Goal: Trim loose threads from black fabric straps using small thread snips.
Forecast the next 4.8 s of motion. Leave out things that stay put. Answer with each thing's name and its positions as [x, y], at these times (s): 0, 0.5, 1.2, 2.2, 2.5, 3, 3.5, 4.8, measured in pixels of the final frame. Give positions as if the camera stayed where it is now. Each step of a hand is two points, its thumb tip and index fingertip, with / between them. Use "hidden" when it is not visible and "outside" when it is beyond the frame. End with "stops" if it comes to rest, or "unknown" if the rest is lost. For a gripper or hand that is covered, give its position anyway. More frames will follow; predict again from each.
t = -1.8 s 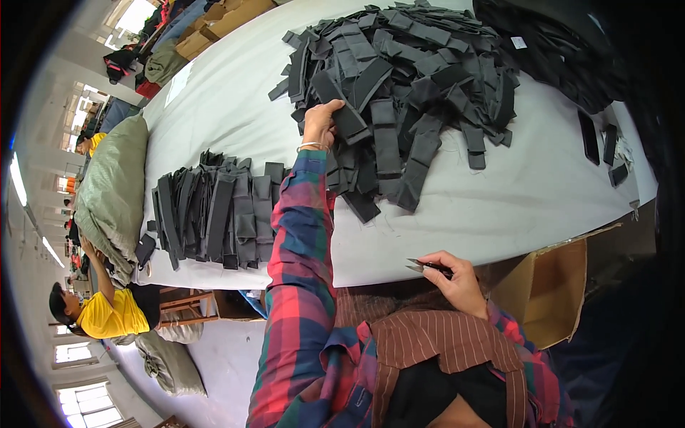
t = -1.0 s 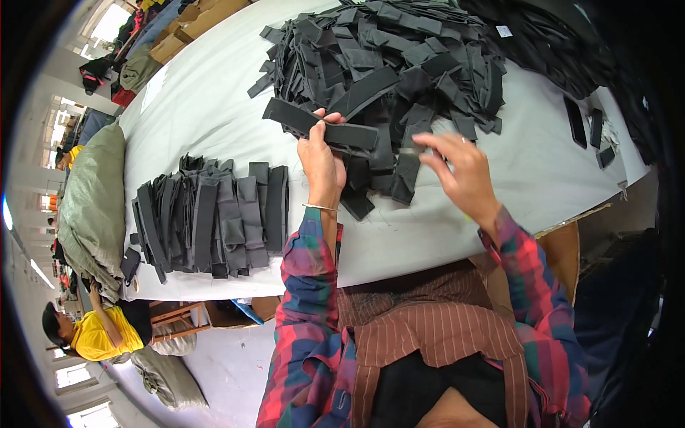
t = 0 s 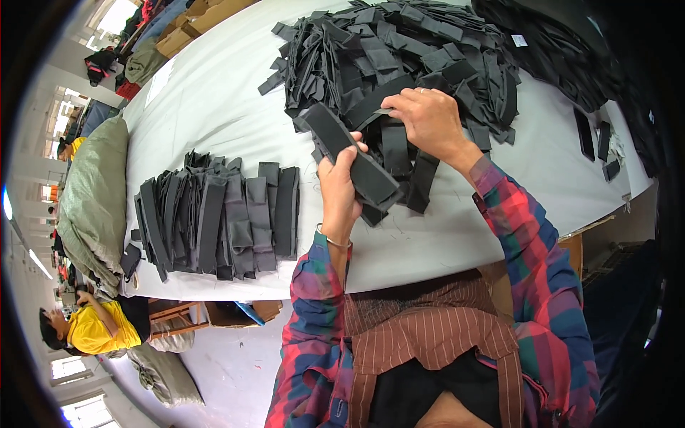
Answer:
black fabric strap: [351, 156] [359, 172] [370, 195] [352, 291] [363, 298] [368, 300] [377, 305] [348, 295]
small thread snips: [389, 111] [345, 103] [359, 109] [384, 286] [392, 271] [392, 285] [381, 284] [412, 305]
right hand: [394, 113]/[391, 108] [355, 101]/[345, 92] [365, 108]/[362, 104] [391, 286]/[382, 279] [396, 274]/[390, 264] [393, 287]/[389, 278] [386, 285]/[384, 276] [411, 309]/[406, 299]

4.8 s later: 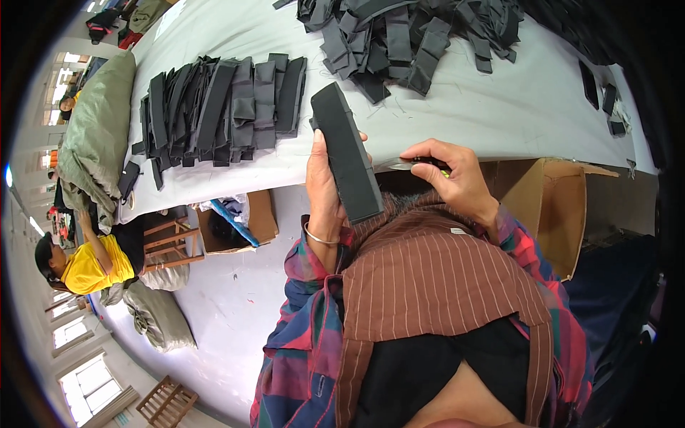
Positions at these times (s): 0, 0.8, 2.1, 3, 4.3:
black fabric strap: [347, 153] [361, 152] [372, 162] [360, 167] [356, 140]
small thread snips: [415, 164] [387, 175] [393, 114] [410, 122] [400, 119]
left hand: [315, 132]/[357, 135] [331, 129]/[363, 131] [374, 166]/[374, 170] [367, 146]/[366, 144] [373, 152]/[337, 114]
right hand: [415, 169]/[409, 158] [389, 180]/[385, 168] [381, 127]/[378, 115] [396, 129]/[393, 116] [403, 127]/[401, 112]

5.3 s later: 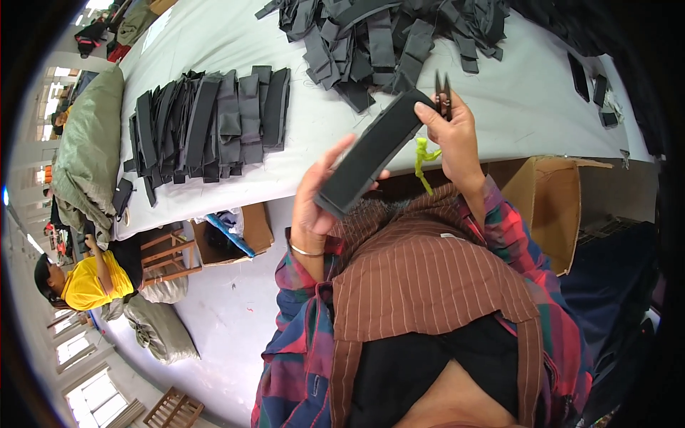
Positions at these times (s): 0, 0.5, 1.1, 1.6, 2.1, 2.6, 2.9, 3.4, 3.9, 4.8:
black fabric strap: [375, 152] [379, 146] [371, 149] [380, 150] [380, 147] [365, 147] [370, 151] [369, 151] [371, 151] [356, 146]
small thread snips: [443, 98] [451, 87] [422, 109] [412, 136] [412, 107] [392, 123] [397, 115] [397, 115] [404, 110] [401, 140]
left hand: [325, 151]/[358, 133] [322, 170]/[348, 136] [373, 174]/[376, 157] [391, 178]/[385, 154] [377, 180]/[385, 164] [350, 157]/[369, 143] [362, 163]/[373, 149] [358, 164]/[372, 156] [367, 185]/[379, 160] [352, 165]/[352, 148]
right hand: [417, 103]/[429, 108] [426, 94]/[442, 103] [401, 118]/[409, 90] [393, 138]/[397, 137] [388, 111]/[390, 122] [369, 144]/[379, 142] [375, 128]/[378, 129] [377, 129]/[381, 133] [381, 120]/[380, 124] [392, 145]/[390, 126]

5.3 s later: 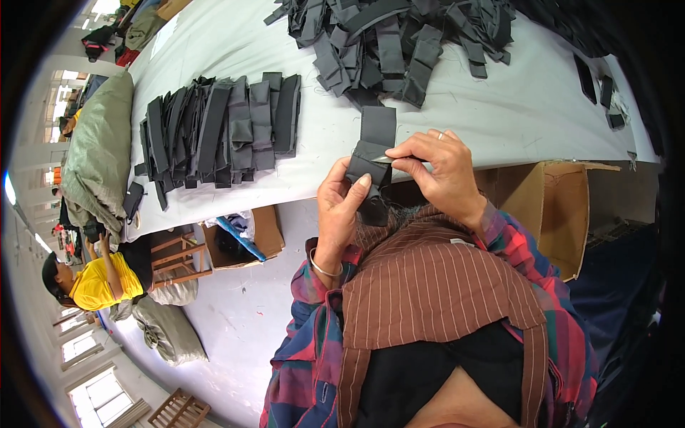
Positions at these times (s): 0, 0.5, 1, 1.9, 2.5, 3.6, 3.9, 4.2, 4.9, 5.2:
black fabric strap: [371, 158] [378, 157] [383, 154] [397, 163] [371, 138] [379, 158] [385, 150] [382, 156] [378, 149] [369, 148]
small thread snips: [396, 159] [392, 155] [401, 150] [416, 198] [418, 166] [423, 175] [410, 166] [403, 157] [407, 186] [427, 178]
left hand: [369, 176]/[366, 158] [374, 183]/[374, 165] [377, 185]/[379, 167] [373, 180]/[384, 154] [372, 185]/[388, 171] [375, 178]/[386, 166] [382, 182]/[386, 170] [385, 177]/[383, 162] [382, 171]/[375, 158] [370, 172]/[366, 160]
right hand: [394, 163]/[395, 154] [390, 161]/[393, 151] [395, 157]/[397, 149] [414, 198]/[407, 192] [423, 173]/[415, 154] [413, 187]/[409, 168] [398, 175]/[400, 169] [397, 164]/[402, 154] [412, 192]/[414, 181] [423, 185]/[427, 173]

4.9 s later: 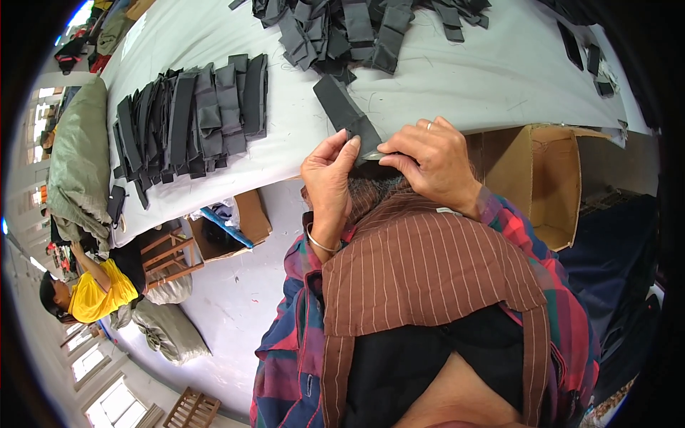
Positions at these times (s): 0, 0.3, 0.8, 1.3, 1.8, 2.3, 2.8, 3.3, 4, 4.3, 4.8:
black fabric strap: [349, 120] [339, 120] [352, 121] [365, 146] [349, 177] [352, 176] [346, 176] stops
small thread snips: [382, 155] [402, 145] [392, 154] [395, 141] [374, 110] [349, 120] [357, 107] [367, 121] [368, 124] [370, 123] [377, 110]
left hand: [355, 142]/[348, 129] [342, 144]/[338, 132] [344, 149]/[345, 135] [333, 142]/[339, 118] [327, 140]/[346, 127] [333, 140]/[348, 128] [328, 141]/[337, 123] [318, 145]/[319, 123] unknown
right hand: [388, 161]/[390, 149] [398, 153]/[402, 140] [398, 160]/[396, 146] [376, 146]/[369, 139] [365, 120]/[360, 102] [363, 119]/[350, 109] [368, 110]/[356, 101] [375, 127]/[364, 116] [375, 127]/[363, 119] [374, 129]/[361, 120] [371, 115]/[372, 106]

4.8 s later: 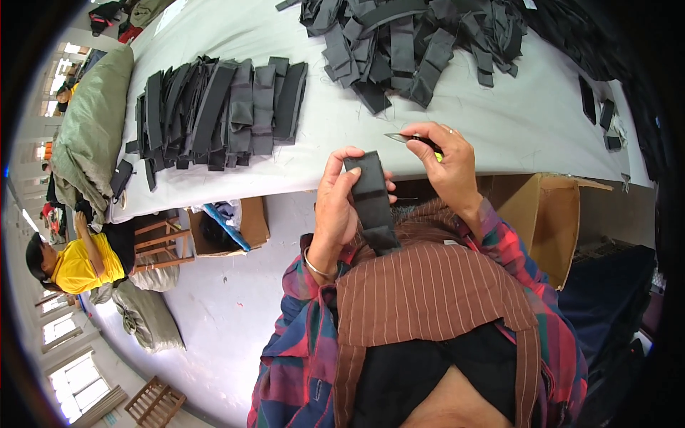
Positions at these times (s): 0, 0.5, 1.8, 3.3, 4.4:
black fabric strap: [371, 200] [369, 199] [363, 196] [372, 201] [352, 162]
small thread snips: [413, 140] [378, 142] [375, 198] [398, 177] [405, 194]
left hand: [355, 169]/[360, 151] [353, 163]/[366, 158] [336, 163]/[357, 158] [384, 197]/[376, 161] [346, 154]/[345, 145]
right hand: [407, 144]/[409, 136] [370, 152]/[370, 142] [374, 204]/[373, 189] [379, 201]/[372, 198] [409, 189]/[405, 183]

